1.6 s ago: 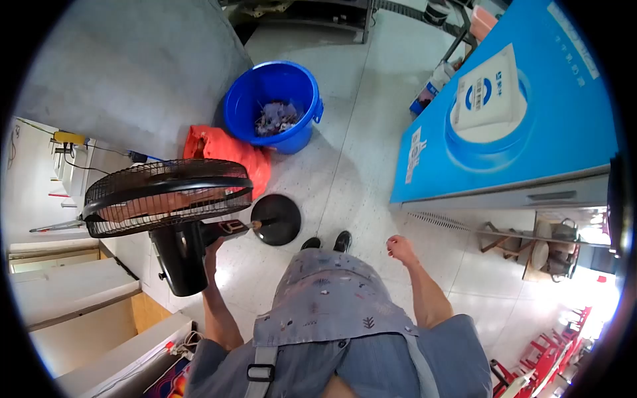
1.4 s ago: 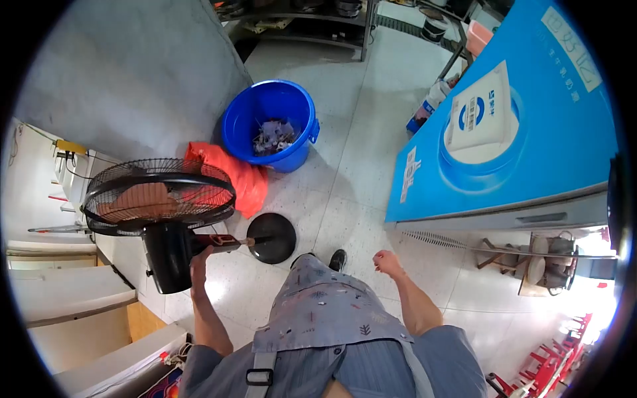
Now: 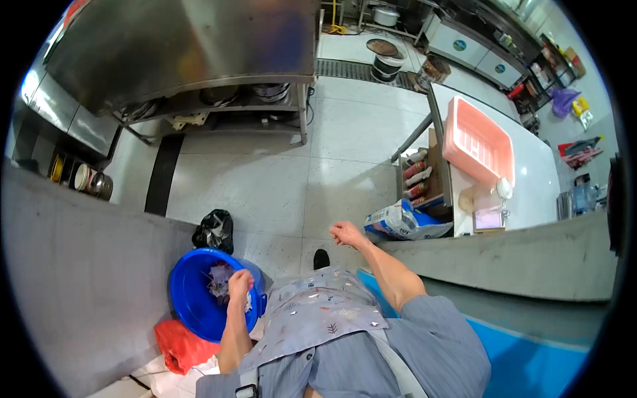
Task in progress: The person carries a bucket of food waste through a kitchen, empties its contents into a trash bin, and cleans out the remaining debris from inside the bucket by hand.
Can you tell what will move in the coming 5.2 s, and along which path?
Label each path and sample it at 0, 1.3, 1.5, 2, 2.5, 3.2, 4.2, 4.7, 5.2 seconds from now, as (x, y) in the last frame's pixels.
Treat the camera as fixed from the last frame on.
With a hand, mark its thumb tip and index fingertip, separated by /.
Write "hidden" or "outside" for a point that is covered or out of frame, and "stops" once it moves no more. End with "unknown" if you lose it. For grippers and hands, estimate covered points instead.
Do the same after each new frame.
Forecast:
white and blue plastic bucket: hidden (505, 158) (505, 158) (505, 158) (505, 158) (505, 158) (505, 158) (505, 158) (507, 139)
left hand: (250, 274)/(251, 274) (369, 69)/(367, 71) (359, 64)/(356, 66) (401, 39)/(398, 40) (442, 58)/(440, 58) (479, 73)/(479, 73) (517, 98)/(514, 98) (518, 105)/(517, 105) (520, 107)/(520, 108)
right hand: (331, 230)/(332, 234) (395, 71)/(394, 76) (406, 64)/(404, 68) (434, 89)/(432, 92) (462, 96)/(460, 99) (483, 105)/(481, 104) (511, 128)/(510, 127) (507, 144)/(504, 145) (507, 122)/(506, 123)

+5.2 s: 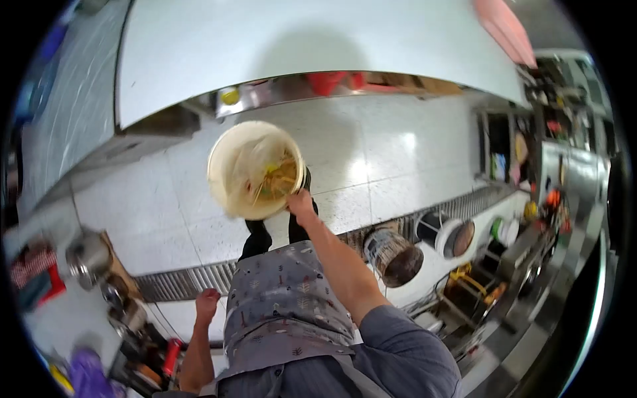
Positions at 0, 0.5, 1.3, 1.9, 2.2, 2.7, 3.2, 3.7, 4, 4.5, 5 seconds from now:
white and blue plastic bucket: (256, 170) (373, 194) (494, 186) (520, 137) (521, 109) (515, 68) (518, 50) (521, 45) (524, 35) (519, 34) (512, 32)
left hand: (218, 293)/(216, 291) (300, 221)/(296, 216) (489, 188)/(483, 183) (529, 149)/(526, 146) (539, 132)/(537, 128) (539, 90)/(538, 86) (534, 54)/(533, 52) (531, 40)/(531, 39) (530, 36)/(532, 33) (521, 23)/(521, 20) (518, 24)/(518, 20)
right hand: (288, 196)/(288, 195) (401, 243)/(397, 239) (501, 211)/(495, 208) (531, 157)/(527, 156) (535, 128)/(531, 127) (531, 83)/(527, 84) (531, 61)/(528, 61) (532, 50)/(530, 51) (531, 37)/(529, 40) (522, 18)/(521, 20) (521, 16)/(520, 20)

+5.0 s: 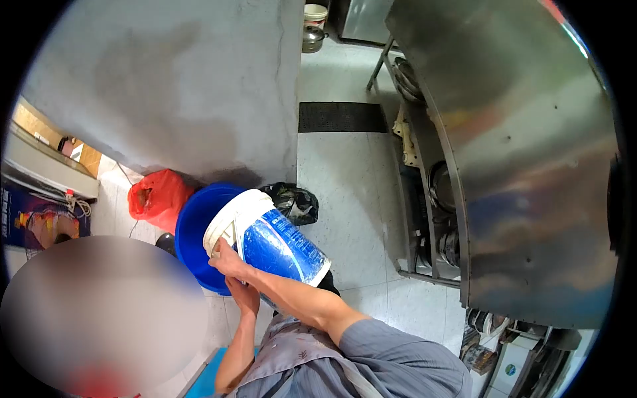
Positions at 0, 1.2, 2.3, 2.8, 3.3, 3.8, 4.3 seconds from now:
white and blue plastic bucket: (267, 244) (223, 245) (231, 238) (223, 241) (242, 244) (249, 261) (307, 269)
left hand: (253, 274)/(235, 265) (190, 265)/(202, 262) (195, 251)/(203, 255) (189, 251)/(198, 252) (209, 250)/(218, 252) (298, 272)/(296, 273) (359, 289)/(352, 278)
right hand: (212, 260)/(217, 238) (244, 213)/(249, 205) (268, 205)/(274, 198) (267, 213)/(279, 203) (335, 215)/(338, 220) (361, 232)/(362, 236) (358, 233)/(345, 238)

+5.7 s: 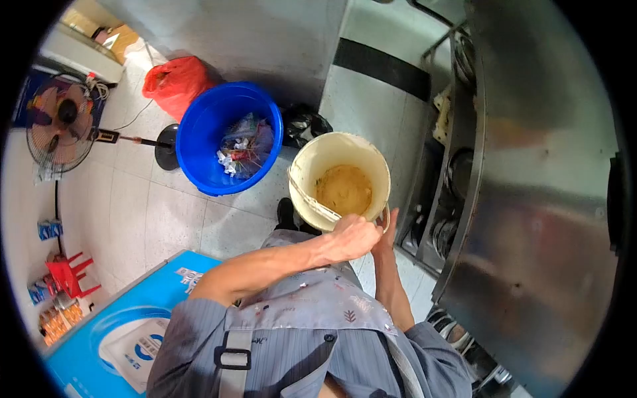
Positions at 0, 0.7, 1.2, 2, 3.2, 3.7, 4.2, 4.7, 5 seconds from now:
white and blue plastic bucket: (339, 181) (397, 154) (437, 85) (405, 32) (362, 12) stops
left hand: (369, 239)/(369, 235) (416, 216)/(417, 211) (438, 118)/(436, 102) (388, 41)/(384, 44) (330, 8)/(324, 14) (327, 14)/(321, 20) stops
right hand: (394, 210)/(380, 202) (422, 196)/(422, 182) (462, 132)/(464, 115) (443, 48)/(437, 55) (376, 14)/(380, 20) stops

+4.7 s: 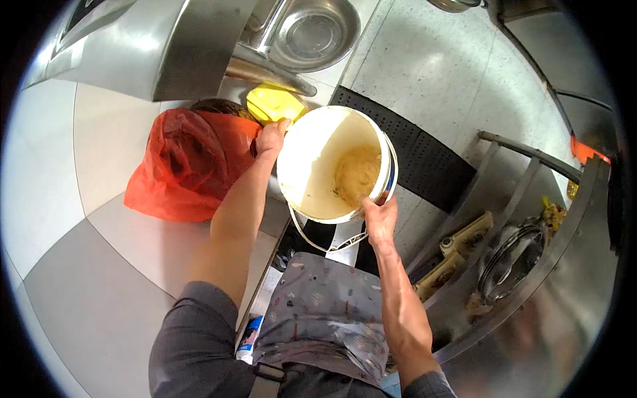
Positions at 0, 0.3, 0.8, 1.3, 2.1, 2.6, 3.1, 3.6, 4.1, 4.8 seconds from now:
white and blue plastic bucket: (335, 164) (335, 163) (338, 172) (370, 223) (275, 345) (214, 363) (175, 344) (138, 306) (108, 273) (90, 221)
left hand: (289, 120)/(280, 128) (287, 122)/(280, 132) (281, 159)/(268, 162) (293, 317)/(290, 316) (283, 380)/(287, 378) (275, 380)/(279, 377) (232, 370)/(235, 369) (170, 340)/(172, 340) (124, 307)/(127, 307) (102, 270)/(103, 271)
right hand: (366, 196)/(374, 192) (366, 195)/(373, 191) (373, 207)/(376, 201) (394, 254)/(410, 240) (270, 362)/(271, 356) (211, 376)/(210, 372) (169, 354)/(167, 350) (132, 317)/(133, 314) (102, 283)/(104, 281) (83, 234)/(86, 232)

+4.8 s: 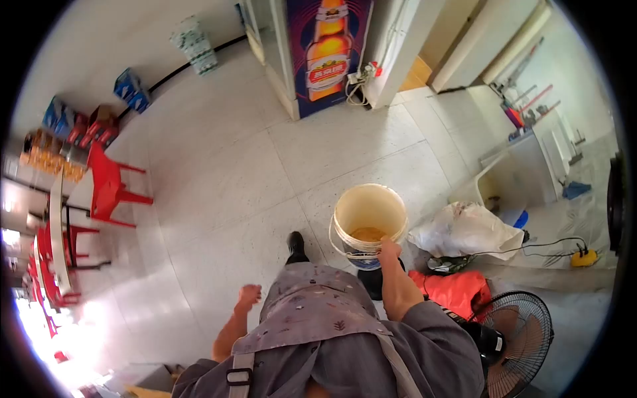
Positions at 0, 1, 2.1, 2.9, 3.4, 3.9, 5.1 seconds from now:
white and blue plastic bucket: (370, 223) (378, 124) (379, 127) (379, 127) (379, 127) hidden hidden
left hand: (260, 287)/(261, 290) (326, 144)/(322, 148) (321, 138)/(316, 136) (361, 296)/(359, 291) (402, 356)/(400, 355) (405, 381)/(402, 380) outside
right hand: (384, 238)/(387, 240) (384, 133)/(383, 138) (313, 262)/(308, 267) (309, 354)/(307, 352) outside outside outside

